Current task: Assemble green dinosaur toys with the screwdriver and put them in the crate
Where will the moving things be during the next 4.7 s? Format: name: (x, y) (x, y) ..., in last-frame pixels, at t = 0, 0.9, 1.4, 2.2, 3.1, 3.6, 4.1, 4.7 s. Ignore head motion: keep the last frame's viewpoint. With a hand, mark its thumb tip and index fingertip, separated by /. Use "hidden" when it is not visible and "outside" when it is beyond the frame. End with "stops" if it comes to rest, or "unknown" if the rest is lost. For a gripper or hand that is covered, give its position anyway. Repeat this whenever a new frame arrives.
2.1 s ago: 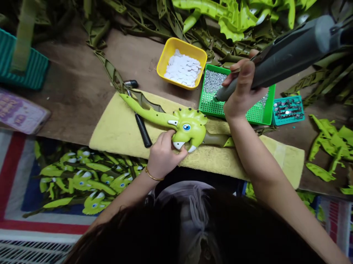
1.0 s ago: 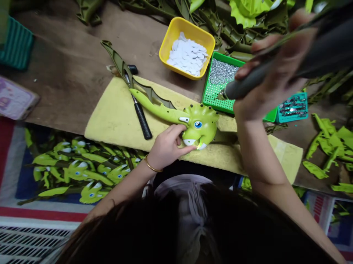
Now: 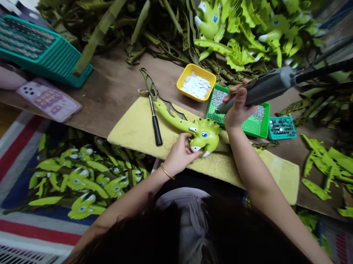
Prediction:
gray electric screwdriver: (259, 89) (258, 147) (256, 143) (263, 83) (262, 127) (256, 80) (269, 90) (241, 111)
assembled green dinosaur toy: (204, 135) (203, 133) (205, 133) (206, 138) (209, 142) (216, 142) (216, 141) (208, 144)
left hand: (202, 153)/(192, 138) (202, 152)/(193, 140) (204, 153)/(194, 142) (187, 127)/(176, 124) (194, 131)/(184, 127) (188, 124)/(177, 126) (189, 125)/(178, 124) (188, 125)/(180, 123)
right hand: (243, 88)/(242, 86) (229, 158)/(226, 127) (221, 152)/(219, 122) (241, 83)/(246, 72) (224, 139)/(232, 113) (232, 83)/(231, 83) (262, 83)/(255, 73) (219, 121)/(221, 97)

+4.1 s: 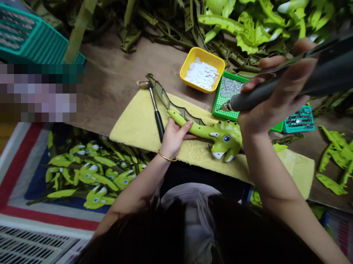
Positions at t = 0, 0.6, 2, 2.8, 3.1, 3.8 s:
gray electric screwdriver: (303, 77) (269, 106) (284, 58) (281, 117) (296, 63) (303, 75)
assembled green dinosaur toy: (225, 139) (216, 141) (230, 140) (222, 144) (233, 144) (234, 144)
left hand: (195, 122)/(183, 120) (195, 121)/(185, 118) (202, 124)/(190, 122) (201, 124)/(190, 121) (201, 123)/(191, 122) (195, 120)/(186, 119)
right hand: (296, 68)/(284, 55) (237, 119)/(240, 89) (248, 63)/(248, 55) (234, 129)/(239, 105) (282, 61)/(276, 57) (303, 57)/(289, 49)

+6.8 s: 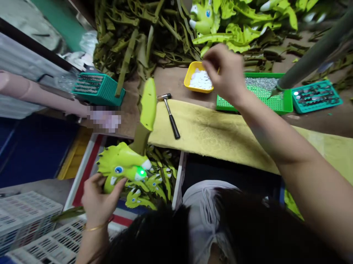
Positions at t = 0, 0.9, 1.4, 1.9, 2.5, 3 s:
assembled green dinosaur toy: (121, 167) (147, 137) (159, 124) (144, 137) (148, 172) (152, 166)
small black-handled hammer: (170, 116) (170, 116) (171, 117) (172, 117) (181, 110) (191, 134)
left hand: (124, 180)/(104, 176) (146, 154)/(146, 149) (159, 140)/(161, 143) (147, 151)/(150, 152) (147, 184)/(139, 181) (152, 178)/(145, 178)
right hand: (205, 67)/(203, 63) (194, 73)/(193, 75) (168, 132)/(167, 133) (161, 130)/(168, 120) (186, 124)/(182, 112) (198, 152)/(192, 140)

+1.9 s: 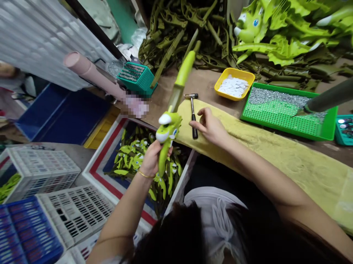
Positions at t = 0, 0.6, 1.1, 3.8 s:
assembled green dinosaur toy: (168, 128) (161, 161) (166, 157) (153, 154)
small black-handled hammer: (194, 116) (204, 112) (205, 138) (221, 140)
left hand: (169, 142)/(170, 143) (158, 172)/(151, 167) (164, 167)/(157, 165) (157, 165)/(147, 166)
right hand: (185, 126)/(193, 118) (210, 125)/(208, 113) (214, 156)/(210, 142) (230, 164)/(228, 145)

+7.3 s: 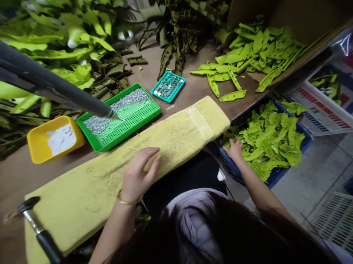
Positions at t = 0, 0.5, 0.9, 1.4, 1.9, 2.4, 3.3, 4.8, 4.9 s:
lime green dinosaur half shell: hidden hidden (161, 139) (158, 138) (157, 137) (152, 140) (148, 151) (147, 146) (151, 143)
small teal tray of battery modules: (168, 87) (168, 87) (168, 88) (160, 90) stops
long dark olive wing piece: hidden hidden hidden hidden hidden hidden hidden (109, 159) (109, 176)
tiny wired LED battery module: hidden hidden hidden hidden (160, 91) (152, 126) (157, 144) stops
left hand: (159, 160)/(162, 151) (178, 149)/(175, 133) (141, 134)/(143, 130) (144, 135)/(144, 130) (144, 135)/(144, 130) (145, 134)/(144, 130) (144, 142)/(134, 130) (116, 176)/(120, 161) (133, 172)/(127, 154)

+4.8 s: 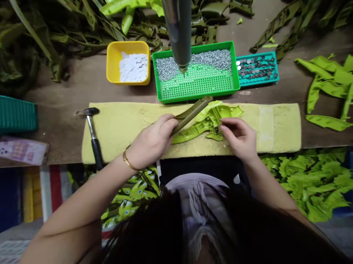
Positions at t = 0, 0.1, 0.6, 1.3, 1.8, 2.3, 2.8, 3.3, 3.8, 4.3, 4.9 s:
lime green dinosaur half shell: (210, 122) (215, 122) (211, 122) (210, 121) (207, 123) (218, 120) (216, 123) (214, 123) (215, 124) stops
long dark olive wing piece: (185, 119) (174, 133) (171, 136) (160, 119) (160, 119) (173, 123) (170, 124) (164, 125) stops
tiny wired LED battery module: (220, 128) (220, 128) (213, 130) (213, 130) (213, 130) (213, 135) (210, 133) (209, 134) (217, 136) (215, 136) (214, 135)
left hand: (175, 135)/(181, 122) (186, 139)/(188, 119) (189, 141)/(190, 124) (160, 129)/(151, 124) (157, 122)/(144, 116) (209, 132)/(211, 131) (209, 138)/(208, 128) (208, 138)/(208, 129) (213, 144)/(215, 136) (213, 134)/(210, 135) (213, 133)/(208, 135)
right hand: (221, 128)/(220, 122) (221, 128)/(220, 123) (216, 122)/(213, 119) (214, 122)/(211, 114) (211, 123)/(209, 116) (206, 148)/(214, 124) (214, 134)/(212, 133) (213, 135)/(212, 134) (220, 140)/(220, 138) (218, 143)/(216, 141) (217, 142)/(215, 139)

